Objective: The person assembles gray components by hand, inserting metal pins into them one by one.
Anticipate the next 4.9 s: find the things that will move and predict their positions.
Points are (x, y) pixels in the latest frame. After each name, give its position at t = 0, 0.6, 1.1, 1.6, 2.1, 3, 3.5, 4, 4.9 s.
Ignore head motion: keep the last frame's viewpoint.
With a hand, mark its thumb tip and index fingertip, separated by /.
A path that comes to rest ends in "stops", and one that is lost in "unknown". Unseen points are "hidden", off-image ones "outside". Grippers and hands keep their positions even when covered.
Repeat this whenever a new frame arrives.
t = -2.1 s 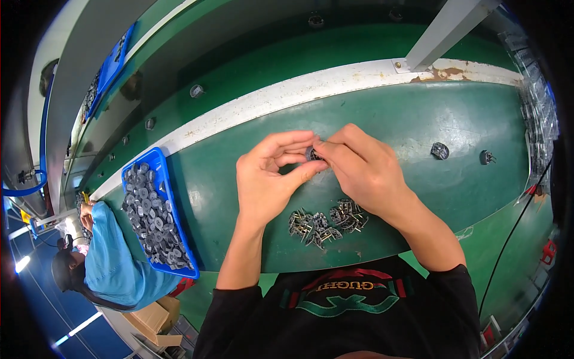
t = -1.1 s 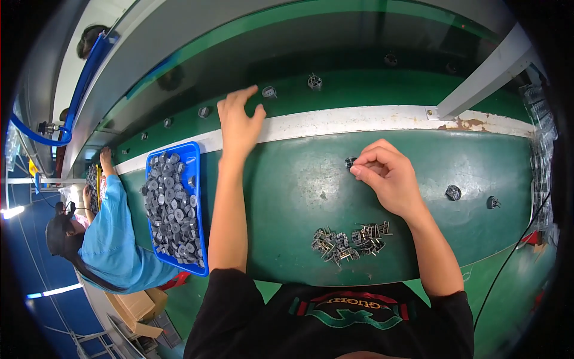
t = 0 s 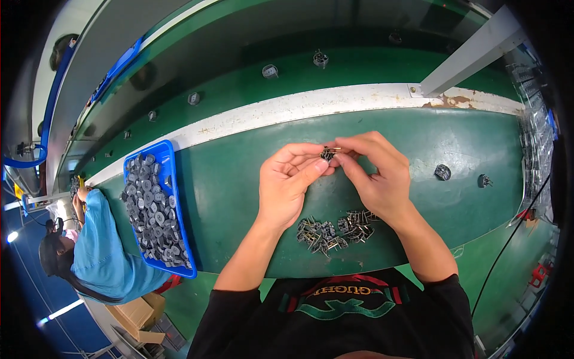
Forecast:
gray round plug housing: (194, 98) (194, 98) (194, 98) (194, 98) (194, 98) (194, 98) (194, 98) (194, 98) (343, 98)
black insert with metal pins: (328, 153) (290, 70) (289, 64) (303, 63) (314, 67) (332, 63) stops
black insert with metal pins: hidden hidden hidden hidden hidden (338, 225) (287, 161) (258, 161) (396, 107)
left hand: (322, 168)/(322, 144) (303, 139)/(308, 132) (309, 145)/(315, 137) (308, 145)/(315, 139) (310, 145)/(319, 139) (302, 143)/(308, 138) (320, 154)/(322, 141) (304, 142)/(303, 135) (338, 114)/(332, 92)
right hand: (339, 156)/(338, 145) (309, 63)/(309, 60) (309, 54)/(308, 52) (324, 56)/(324, 53) (331, 60)/(331, 61) (365, 214)/(352, 210) (339, 151)/(327, 136) (319, 156)/(307, 146) (372, 129)/(376, 123)

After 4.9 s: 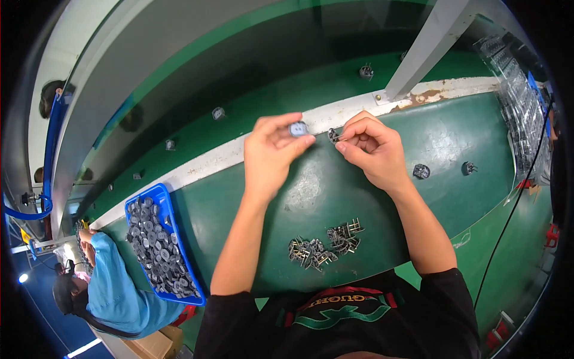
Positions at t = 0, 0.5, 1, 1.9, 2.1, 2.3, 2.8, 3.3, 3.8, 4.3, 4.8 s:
gray round plug housing: (299, 129) (277, 189) (289, 188) (304, 173) (249, 96) (243, 56) (351, 30) stops
gray round plug housing: (218, 113) (218, 113) (218, 113) (218, 113) (218, 113) (218, 113) (301, 85) (305, 164) (307, 192) (312, 199) (318, 206)
black insert with metal pins: (334, 136) (308, 179) (305, 183) (307, 168) (250, 96) (244, 56) (343, 30) stops
black insert with metal pins: hidden hidden hidden hidden hidden hidden hidden (355, 219) (343, 189) (324, 193) (325, 202)
left hand: (307, 138)/(298, 118) (289, 182)/(299, 167) (311, 194)/(304, 167) (296, 158)/(292, 143) (247, 88)/(245, 79) (233, 54)/(230, 53) (289, 86)/(288, 75) (282, 157)/(285, 145) (283, 181)/(297, 167) (305, 192)/(312, 182) (316, 198)/(320, 188)
right hand: (339, 147)/(342, 140) (324, 174)/(323, 164) (322, 174)/(329, 173) (337, 173)/(323, 156) (357, 226)/(341, 220) (350, 230)/(343, 224) (349, 229)/(343, 219) (369, 216)/(361, 207) (348, 199)/(345, 188) (338, 191)/(332, 179) (345, 197)/(340, 190)

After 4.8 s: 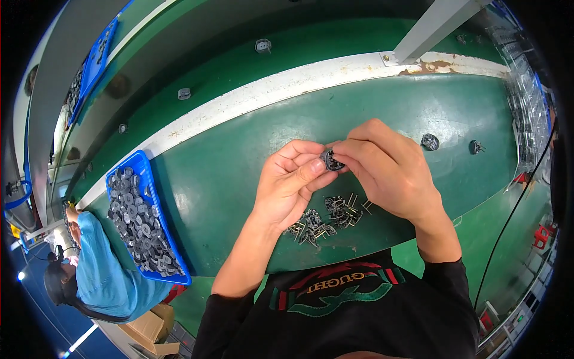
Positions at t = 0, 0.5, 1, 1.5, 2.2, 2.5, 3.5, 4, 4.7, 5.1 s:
gray round plug housing: (332, 160) (339, 138) (247, 12) outside stops
gray round plug housing: (263, 46) (263, 46) (263, 46) (326, 25) (306, 141) (312, 143) (325, 136) (326, 144) (317, 26) outside
black insert with metal pins: (334, 160) (271, 51) (245, 14) outside stops
black insert with metal pins: (366, 207) (368, 208) (371, 209) (389, 195) (339, 128) (360, 121) (330, 140) (330, 150) hidden hidden
black insert with metal pins: hidden hidden hidden hidden hidden hidden hidden hidden (338, 205) (348, 180)
left hand: (316, 160)/(321, 148) (314, 147)/(316, 128) (241, 13)/(235, 11) (309, 41)/(312, 27) (278, 136)/(291, 123) (276, 151)/(285, 133) (302, 154)/(310, 131) (311, 155)/(320, 137) (251, 23)/(246, 19) (325, 27)/(325, 17)
right hand: (352, 160)/(347, 150) (349, 159)/(336, 140) (369, 211)/(372, 201) (379, 195)/(372, 185) (341, 123)/(326, 125) (341, 133)/(321, 121) (337, 145)/(340, 136) (342, 158)/(339, 145) (332, 200)/(334, 190) (337, 184)/(339, 178)

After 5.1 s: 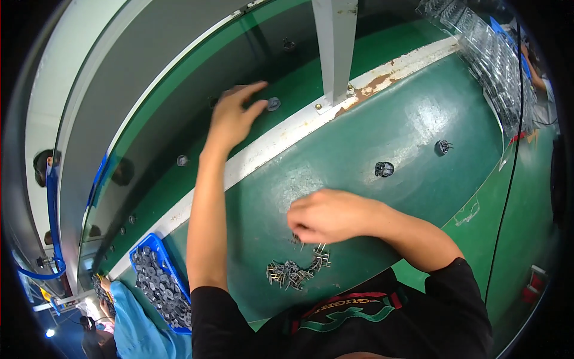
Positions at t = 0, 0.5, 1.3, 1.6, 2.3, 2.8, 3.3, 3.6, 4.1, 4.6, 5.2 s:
gray round plug housing: (273, 104) (266, 121) (313, 202) (313, 201) (298, 198) (244, 145) (201, 101) stops
gray round plug housing: (182, 161) (182, 161) (182, 161) (182, 161) (182, 161) (182, 161) (182, 161) (240, 107) (279, 180) (271, 219) (265, 207)
black insert with metal pins: (296, 237) (293, 167) (287, 214) (291, 212) (285, 205) (233, 141) (201, 100) (201, 100) (201, 100) (201, 100) hidden
black insert with metal pins: hidden (293, 190) (280, 197) (280, 197) (280, 197) (295, 189) (304, 211) (299, 205) (288, 191) (250, 230) (260, 210)
left hand: (259, 99)/(258, 88) (245, 128)/(254, 119) (272, 214)/(283, 197) (273, 214)/(283, 197) (279, 212)/(282, 194) (194, 116)/(193, 110) (233, 95)/(226, 86) (253, 103)/(251, 89) (266, 178)/(275, 162) (271, 211)/(282, 196) (271, 200)/(270, 186)
right hand: (302, 236)/(304, 230) (301, 176)/(301, 172) (290, 210)/(281, 207) (290, 210)/(282, 208) (290, 206)/(280, 204) (308, 190)/(303, 178) (321, 198)/(319, 189) (311, 185)/(291, 187) (300, 182)/(295, 171) (292, 212)/(281, 208) (301, 202)/(284, 194)

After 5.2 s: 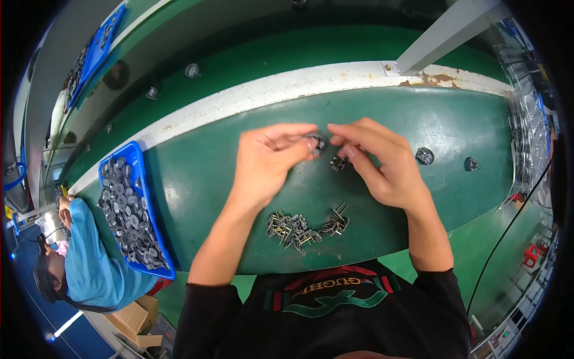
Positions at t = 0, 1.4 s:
gray round plug housing: (316, 144) (265, 4)
gray round plug housing: (192, 71) (311, 152)
black insert with metal pins: (319, 144) (265, 3)
black insert with metal pins: (338, 163) (308, 173)
left hand: (308, 139)/(312, 124) (296, 153)/(304, 141)
right hand: (349, 154)/(337, 137) (316, 168)/(318, 157)

